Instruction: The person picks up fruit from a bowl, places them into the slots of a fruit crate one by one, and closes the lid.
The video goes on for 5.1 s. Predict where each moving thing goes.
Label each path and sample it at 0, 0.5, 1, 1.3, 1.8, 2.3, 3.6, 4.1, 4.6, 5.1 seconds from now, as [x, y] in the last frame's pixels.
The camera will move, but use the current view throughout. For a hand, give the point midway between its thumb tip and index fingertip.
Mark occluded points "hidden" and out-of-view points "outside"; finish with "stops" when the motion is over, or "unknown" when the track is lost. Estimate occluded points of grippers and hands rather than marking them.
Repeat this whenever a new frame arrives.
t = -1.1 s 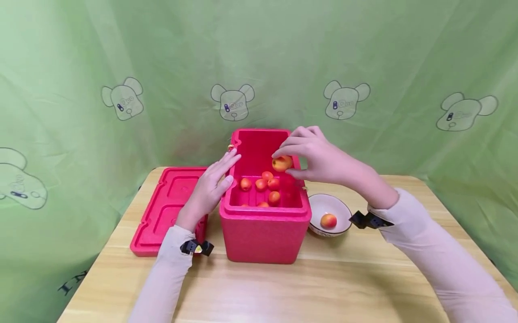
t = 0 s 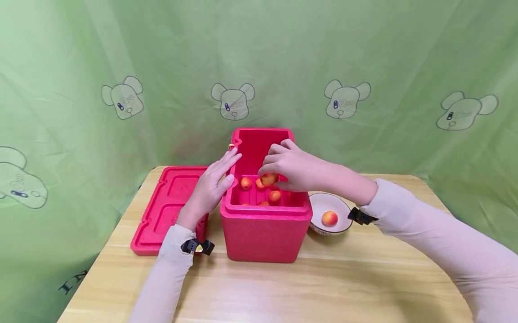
small red-yellow fruit: [329, 219] [329, 219] [329, 219] [329, 219] [329, 219] [330, 217] [323, 193] [319, 157] [296, 145] [274, 157]
right hand: [280, 181] [279, 179] [294, 166] [317, 163] [336, 187] [339, 210] [332, 195] [331, 161] [309, 148] [287, 160]

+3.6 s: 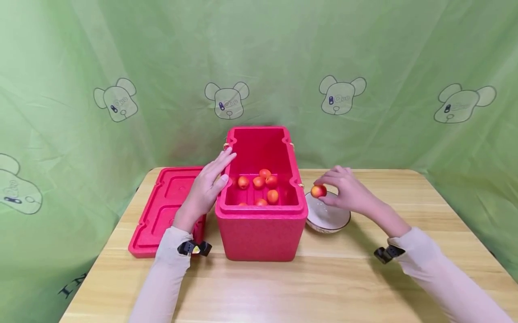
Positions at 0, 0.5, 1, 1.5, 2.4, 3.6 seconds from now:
small red-yellow fruit: [319, 191] [314, 155] [289, 144] [267, 156] [267, 170] [260, 192]
right hand: [329, 192] [326, 158] [303, 146] [281, 158] [280, 171] [279, 161]

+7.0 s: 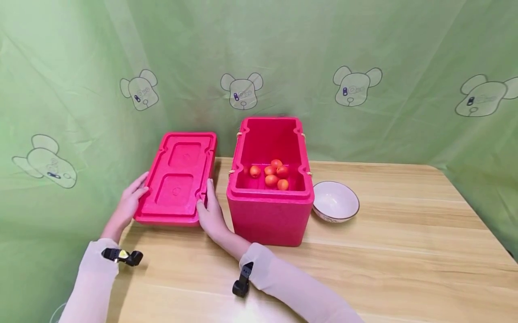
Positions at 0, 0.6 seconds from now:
red foam crate lid: [179, 176] [167, 135]
left hand: [161, 177] [144, 146]
right hand: [218, 187] [212, 161]

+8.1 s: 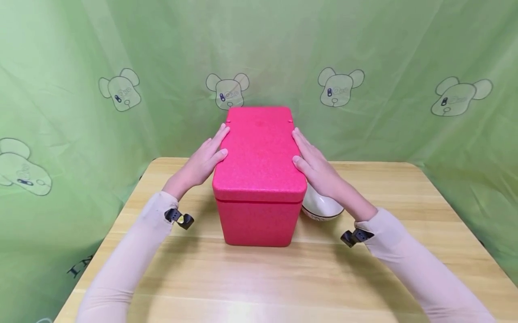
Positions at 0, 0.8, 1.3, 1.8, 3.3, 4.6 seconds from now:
right hand: [306, 145] [301, 144] [301, 148] [305, 154] [300, 134] [299, 130]

